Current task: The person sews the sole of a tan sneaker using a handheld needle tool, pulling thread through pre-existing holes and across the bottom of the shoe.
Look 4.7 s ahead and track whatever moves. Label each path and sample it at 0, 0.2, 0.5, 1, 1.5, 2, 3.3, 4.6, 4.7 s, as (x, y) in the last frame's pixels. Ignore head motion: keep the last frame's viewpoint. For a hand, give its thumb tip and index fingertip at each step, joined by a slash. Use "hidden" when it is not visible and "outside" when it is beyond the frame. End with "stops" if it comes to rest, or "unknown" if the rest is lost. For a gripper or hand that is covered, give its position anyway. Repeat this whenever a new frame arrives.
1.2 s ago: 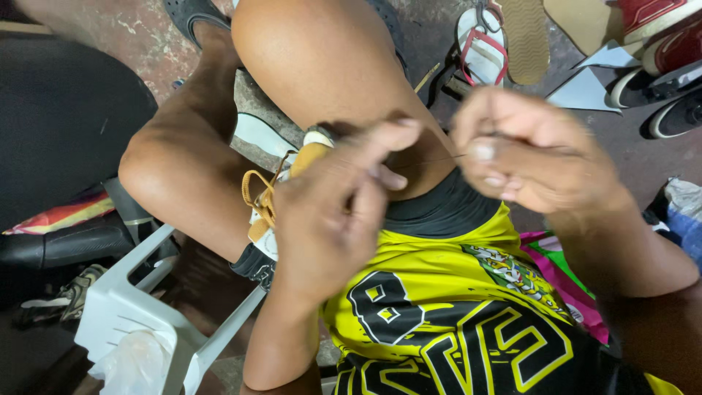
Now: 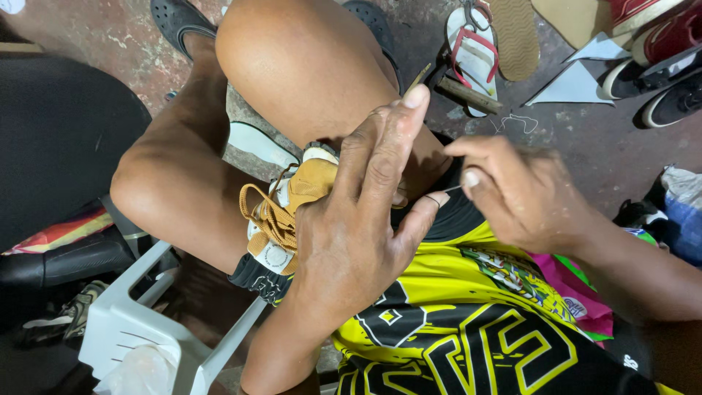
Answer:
tan sneaker with black sole: (294, 203) (294, 203) (294, 203) (318, 188) (332, 186) (286, 237) (325, 195) (306, 220) (311, 217)
handheld needle awl: (463, 187) (431, 189) (450, 169) (454, 107) (466, 102) (451, 117) (451, 141) (410, 188) (415, 189)
black sewing thread: (435, 201) (425, 201) (405, 176) (425, 102) (444, 96) (239, 269) hidden (258, 273) (260, 270)
left hand: (441, 201)/(409, 94) (430, 202)/(405, 118) (194, 259)/(164, 235) (272, 276)/(278, 279) (336, 253)/(341, 253) (312, 255)/(289, 268) (315, 228)/(316, 211) (335, 245)/(331, 236) (338, 243)/(329, 240)
right hand: (471, 171)/(460, 144) (436, 172)/(427, 150) (423, 214)/(405, 125) (421, 144)/(414, 66) (427, 125)/(429, 53) (417, 138)/(410, 66) (417, 190)/(398, 87) (366, 189)/(401, 193) (370, 185)/(402, 188)

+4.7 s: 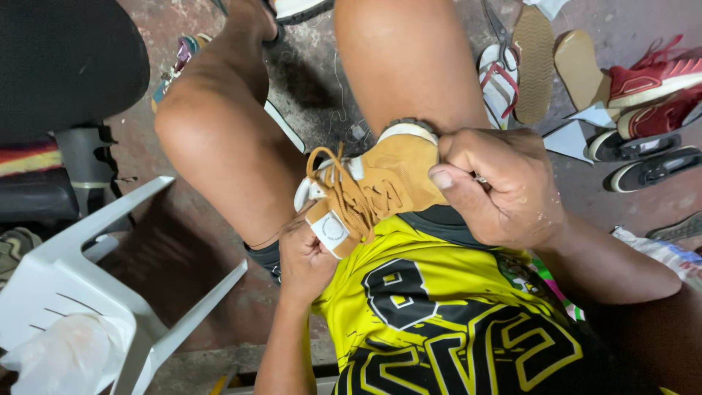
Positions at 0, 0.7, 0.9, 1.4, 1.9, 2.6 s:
tan sneaker with black sole: (373, 184) (272, 149) (258, 145) (252, 147) (247, 148) (255, 160)
handheld needle awl: (480, 180) (341, 91) (288, 118) (252, 172) (261, 154) (276, 149)
black sewing thread: (263, 240) (238, 252) (240, 264) (238, 264) (233, 265) (239, 257)
left hand: (351, 230)/(342, 225) (255, 154)/(246, 126) (245, 147)/(233, 121) (238, 151)/(225, 125) (237, 152)/(224, 129) (227, 165)/(219, 131)
right hand: (438, 168)/(464, 178) (315, 67)/(306, 85) (275, 126)/(264, 126) (276, 166)/(228, 170) (268, 153)/(238, 147) (281, 155)/(267, 145)

